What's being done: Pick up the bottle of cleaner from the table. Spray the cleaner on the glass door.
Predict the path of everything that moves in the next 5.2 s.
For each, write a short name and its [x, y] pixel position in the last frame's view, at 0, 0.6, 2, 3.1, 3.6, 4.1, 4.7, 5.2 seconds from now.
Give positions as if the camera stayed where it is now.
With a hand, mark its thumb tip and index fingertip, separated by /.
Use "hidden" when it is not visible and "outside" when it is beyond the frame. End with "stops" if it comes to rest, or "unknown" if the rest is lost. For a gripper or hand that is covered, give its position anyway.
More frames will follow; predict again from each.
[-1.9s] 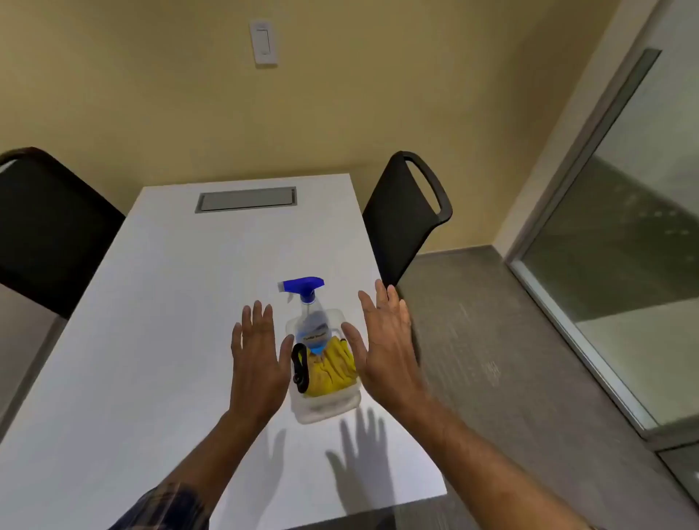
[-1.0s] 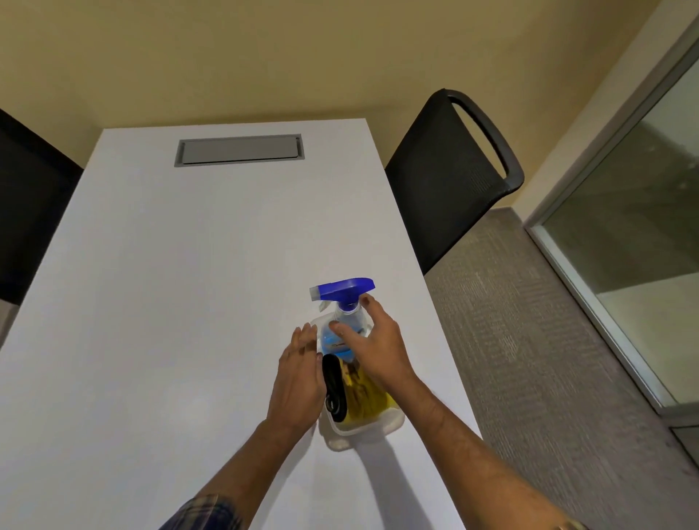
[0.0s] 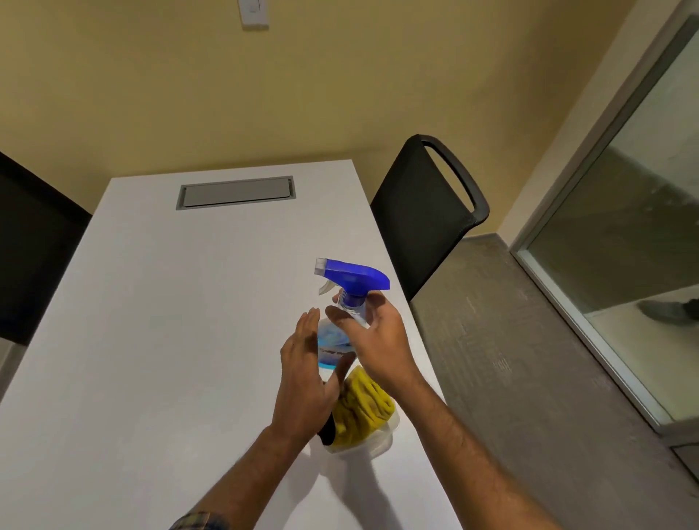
spray bottle of blue glass cleaner: [344, 319] [478, 316] hidden hidden hidden hidden hidden hidden
left hand: [349, 353]/[320, 323] [483, 363]/[485, 362] unknown
right hand: [333, 305]/[348, 288] [505, 312]/[533, 294] unknown

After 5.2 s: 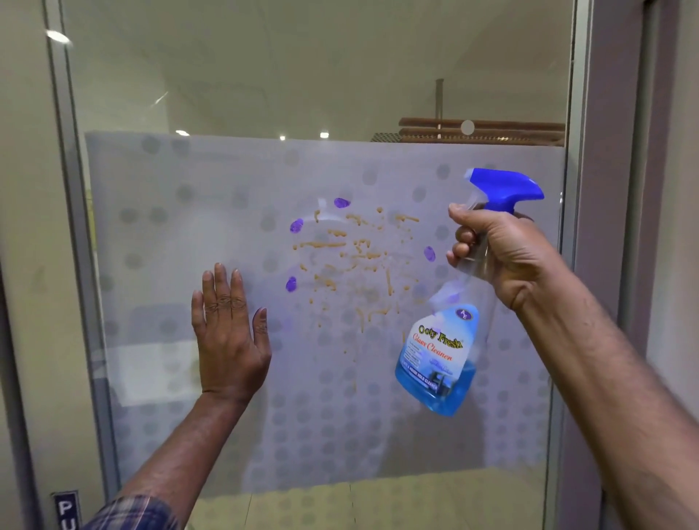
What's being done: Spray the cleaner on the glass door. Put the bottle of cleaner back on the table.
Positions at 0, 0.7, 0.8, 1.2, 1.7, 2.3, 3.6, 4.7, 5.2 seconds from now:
spray bottle of blue glass cleaner: [459, 297] [353, 293] [344, 302] [362, 396] [434, 388] [478, 432] hidden hidden hidden
left hand: [253, 307]/[226, 274] [254, 307]/[227, 273] [254, 306]/[228, 273] [254, 306]/[227, 273] [254, 308]/[227, 274] [286, 353]/[273, 317] unknown
right hand: [448, 209]/[453, 212] [314, 210]/[323, 213] [300, 222]/[311, 227] [314, 312]/[320, 313] [412, 297]/[416, 301] [445, 322]/[447, 326] unknown

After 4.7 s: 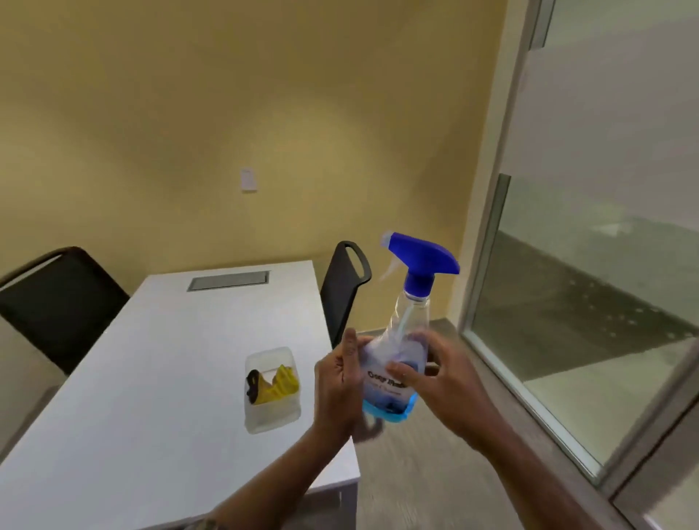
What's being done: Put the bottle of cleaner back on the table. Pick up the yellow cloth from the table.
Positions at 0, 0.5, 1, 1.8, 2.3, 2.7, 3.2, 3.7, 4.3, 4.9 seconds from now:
spray bottle of blue glass cleaner: [404, 333] [313, 308] [292, 285] [270, 313] [271, 321] stops
left hand: [351, 331]/[378, 346] [248, 335]/[255, 328] [247, 328]/[240, 316] [246, 342]/[242, 333] [253, 352]/[251, 346] [260, 356]/[254, 359] [264, 362]/[251, 375] [260, 375]/[250, 381] stops
right hand: [389, 361]/[399, 338] [304, 327]/[312, 308] [288, 299]/[292, 286] [268, 321]/[272, 312] [270, 330]/[275, 321] [270, 335]/[275, 326] [277, 332]/[288, 325] [269, 380]/[269, 363] [269, 380]/[273, 373] [269, 372]/[266, 359]

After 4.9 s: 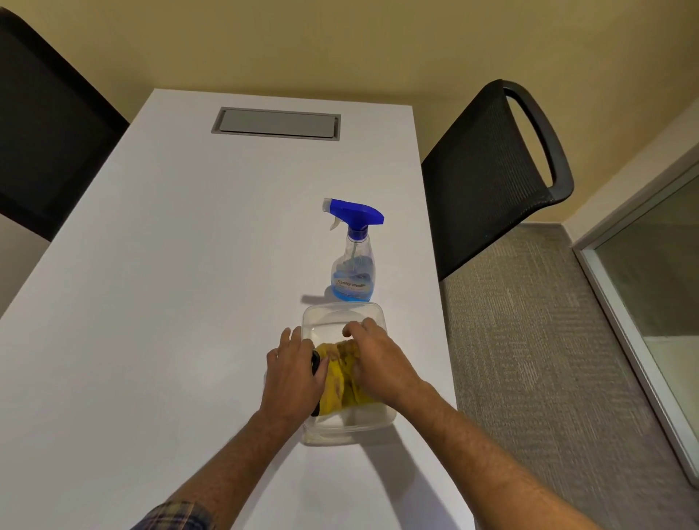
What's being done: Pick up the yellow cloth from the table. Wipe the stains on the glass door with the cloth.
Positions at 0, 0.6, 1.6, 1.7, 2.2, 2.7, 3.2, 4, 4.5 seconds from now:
yellow cloth with black trim: [344, 378] [366, 374] outside hidden hidden hidden hidden hidden hidden
left hand: [325, 356]/[314, 358] [332, 360]/[323, 329] unknown
right hand: [349, 360]/[343, 329] [385, 361]/[372, 329] unknown

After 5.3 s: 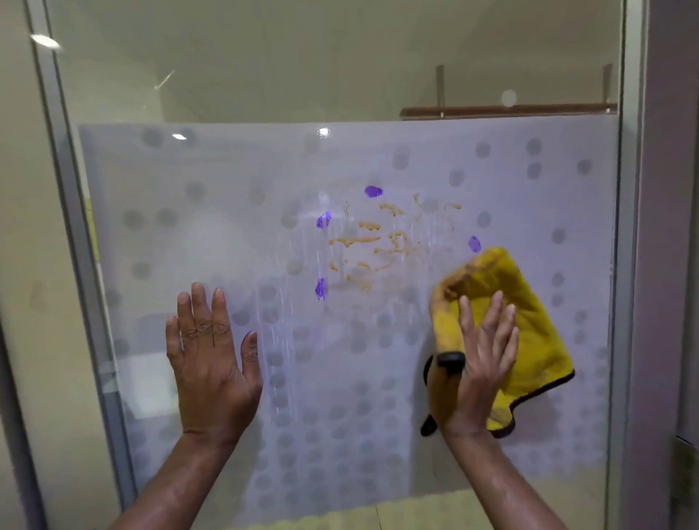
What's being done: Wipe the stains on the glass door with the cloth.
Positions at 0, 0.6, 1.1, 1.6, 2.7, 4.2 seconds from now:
yellow cloth with black trim: [497, 337] [429, 341] [393, 212] [464, 314] [507, 317] [343, 406]
right hand: [472, 339]/[478, 293] [394, 365]/[401, 319] [341, 251]/[336, 176] [447, 323]/[447, 274] [495, 310]/[500, 266] [307, 414]/[288, 384]

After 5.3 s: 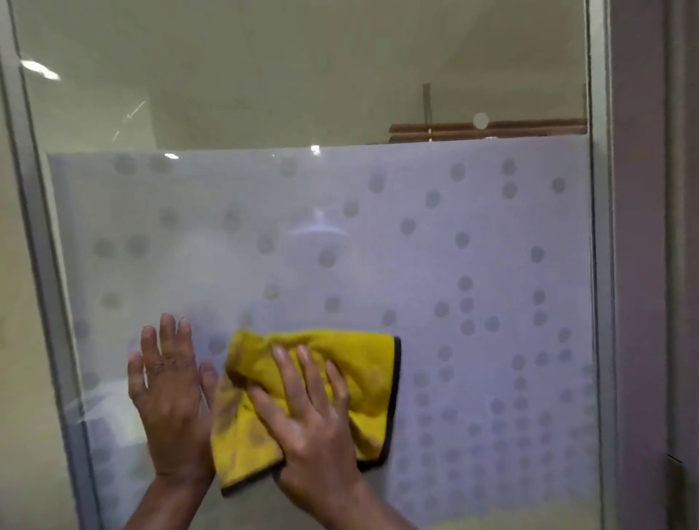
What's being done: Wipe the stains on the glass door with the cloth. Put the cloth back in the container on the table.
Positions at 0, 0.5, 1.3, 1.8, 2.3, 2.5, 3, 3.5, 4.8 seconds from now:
yellow cloth with black trim: [306, 402] [513, 264] [300, 406] [471, 464] [475, 519] outside hidden hidden hidden
left hand: [197, 361]/[171, 326] [213, 359]/[177, 325] [188, 363]/[157, 325] [221, 392]/[193, 350] outside outside unknown
right hand: [274, 416]/[253, 387] [460, 245]/[488, 207] [260, 430]/[242, 388] [434, 482]/[429, 427] outside/[438, 495] outside unknown

